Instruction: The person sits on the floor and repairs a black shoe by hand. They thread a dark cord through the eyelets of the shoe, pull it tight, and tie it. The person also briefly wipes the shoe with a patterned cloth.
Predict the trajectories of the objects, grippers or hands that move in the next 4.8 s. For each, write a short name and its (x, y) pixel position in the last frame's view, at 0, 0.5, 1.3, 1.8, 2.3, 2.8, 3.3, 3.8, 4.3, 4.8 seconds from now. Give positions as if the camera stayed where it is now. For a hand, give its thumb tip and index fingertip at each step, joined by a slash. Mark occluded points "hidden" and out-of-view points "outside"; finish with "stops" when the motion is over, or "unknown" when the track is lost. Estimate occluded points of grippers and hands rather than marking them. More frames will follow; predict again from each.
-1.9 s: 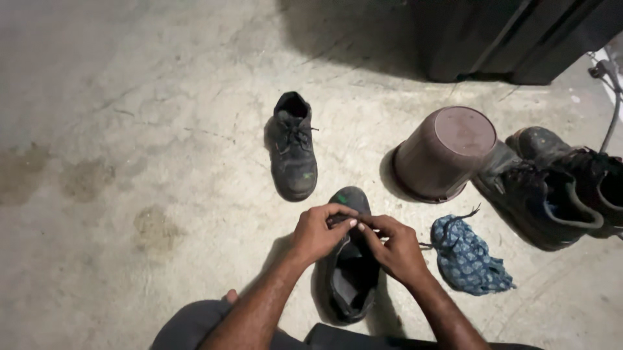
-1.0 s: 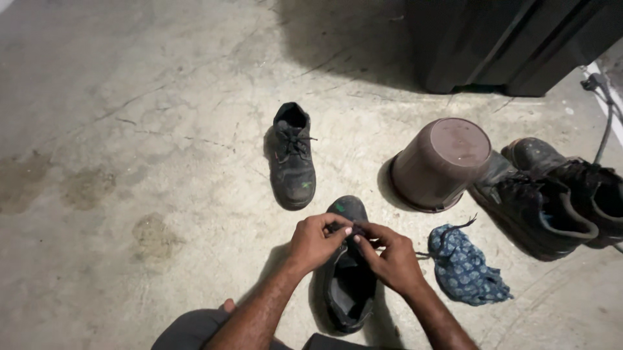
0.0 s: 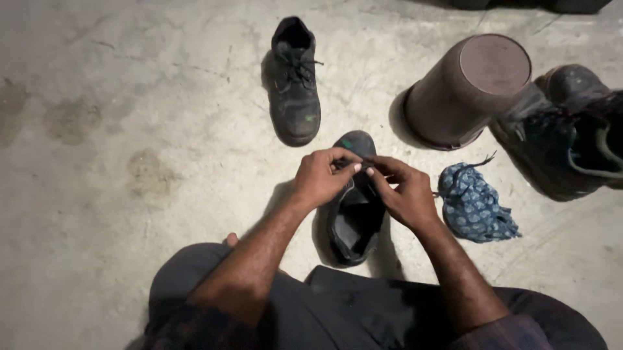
dark shoelace: (437, 193) (442, 189) (400, 181) (406, 180) (425, 185) (421, 195) (428, 176) (435, 178) (434, 181) (433, 183)
blue patterned cloth: (474, 205) (474, 205) (474, 205) (474, 205) (457, 186) (466, 189) (514, 167) (355, 272) (305, 281) (313, 276)
left hand: (359, 166)/(357, 159) (361, 165)/(358, 159) (362, 161)/(355, 168) (367, 164)/(362, 169) (369, 164)/(365, 171) (371, 167)/(366, 172) (361, 158)/(355, 161) (374, 197)/(364, 165) (372, 186)/(362, 168) (371, 180)/(359, 163)
right hand: (371, 173)/(371, 159) (370, 167)/(369, 155) (369, 175)/(371, 154) (410, 170)/(415, 168) (454, 209)/(477, 177) (474, 217)/(496, 185) (519, 192)/(549, 163) (384, 296)/(368, 263) (322, 289)/(309, 266) (336, 289)/(332, 262)

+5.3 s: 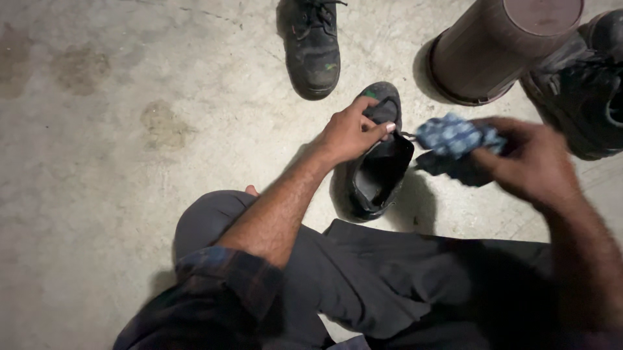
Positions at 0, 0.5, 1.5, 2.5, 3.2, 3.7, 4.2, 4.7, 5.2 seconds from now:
dark shoelace: (409, 135) (453, 130) (462, 130) (474, 123) (471, 124) (473, 125) (473, 127) (469, 130) (466, 133)
blue patterned cloth: (458, 144) (516, 146) (424, 185) (513, 176) stops
left hand: (391, 128)/(374, 100) (387, 127)/(376, 108) (390, 127)/(377, 102) (374, 92)/(375, 91) (392, 126)/(398, 105) (381, 111)/(384, 101) (376, 100)/(372, 99) (379, 97)/(374, 105) (381, 97)/(379, 111)
right hand: (480, 154)/(485, 128) (527, 161)/(553, 140) (444, 192)/(435, 167) (396, 119)/(392, 112) (394, 117)/(389, 119) (394, 117)/(390, 104) (389, 116)/(390, 100) (385, 110)/(387, 101) (391, 109)/(391, 106)

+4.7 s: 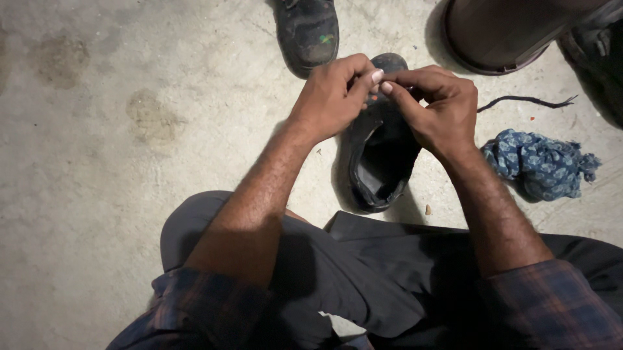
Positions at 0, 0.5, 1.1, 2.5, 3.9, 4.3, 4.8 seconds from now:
left hand: (379, 74)/(374, 83) (382, 74)/(381, 90) (359, 120)/(359, 113) (356, 108)/(364, 101) (352, 89)/(362, 102) (362, 104)/(365, 101) (361, 106)/(363, 107)
right hand: (386, 89)/(389, 78) (393, 87)/(393, 84) (390, 91)/(391, 84) (379, 105)/(383, 94) (376, 112)/(380, 97) (372, 114)/(375, 103) (372, 116)/(376, 105)

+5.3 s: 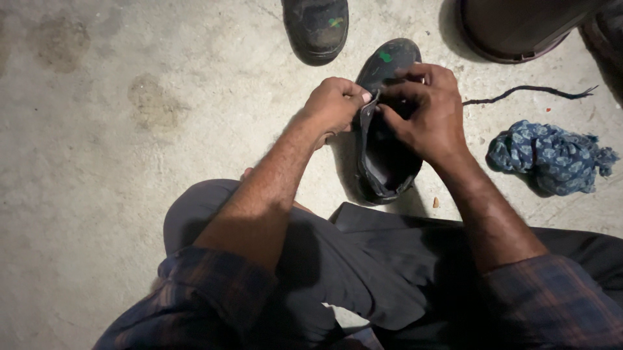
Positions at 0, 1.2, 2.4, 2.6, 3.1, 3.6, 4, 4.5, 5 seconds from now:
left hand: (367, 97)/(364, 101) (371, 100)/(374, 89) (365, 94)/(364, 93) (363, 93)/(364, 94) (364, 92)/(366, 89) (370, 97)/(369, 92) (362, 95)/(366, 94) (362, 93)/(364, 93) (344, 83)/(349, 85)
right hand: (384, 112)/(388, 91) (394, 106)/(398, 92) (397, 109)/(397, 94) (396, 106)/(400, 90) (397, 105)/(398, 91) (395, 109)/(397, 86) stops

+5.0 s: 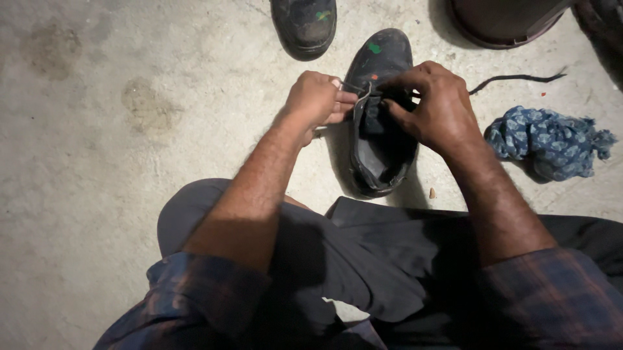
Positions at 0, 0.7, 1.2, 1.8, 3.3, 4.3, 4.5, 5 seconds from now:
dark shoelace: (475, 90) (422, 96) (431, 98) (444, 100) (384, 96) (391, 98) (393, 101) (450, 96)
left hand: (334, 82)/(340, 83) (315, 73)/(322, 73) (353, 105)/(353, 87) (365, 80)/(357, 99) (292, 58)/(295, 79) (376, 103)/(347, 126) (373, 110)/(351, 117) (362, 108)/(347, 121)
right hand: (388, 106)/(388, 82) (393, 108)/(393, 81) (434, 115)/(456, 121) (406, 115)/(416, 132) (409, 124)/(426, 139) (428, 113)/(424, 97) (430, 112)/(429, 106) (532, 96)/(523, 92)

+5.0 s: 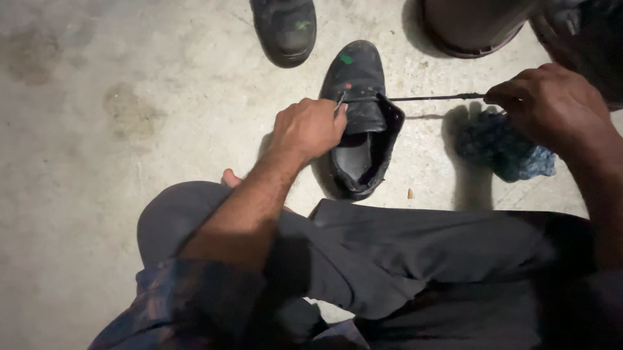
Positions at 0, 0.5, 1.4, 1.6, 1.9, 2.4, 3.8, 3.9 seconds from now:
dark shoelace: (428, 97) (446, 95) (508, 69) (546, 73) (473, 67) (468, 91) (468, 81) (466, 83)
left hand: (345, 108)/(331, 121) (346, 107)/(333, 120) (378, 106)/(367, 93) (379, 100)/(370, 85) (446, 119)/(447, 64) (422, 100)/(419, 123) (384, 78)/(349, 109) (391, 78)/(347, 112)
right hand: (504, 98)/(495, 94) (541, 84)/(541, 87) outside outside/(617, 54) (534, 57)/(512, 79) (541, 56)/(535, 102) (546, 53)/(538, 89) (538, 56)/(533, 95)

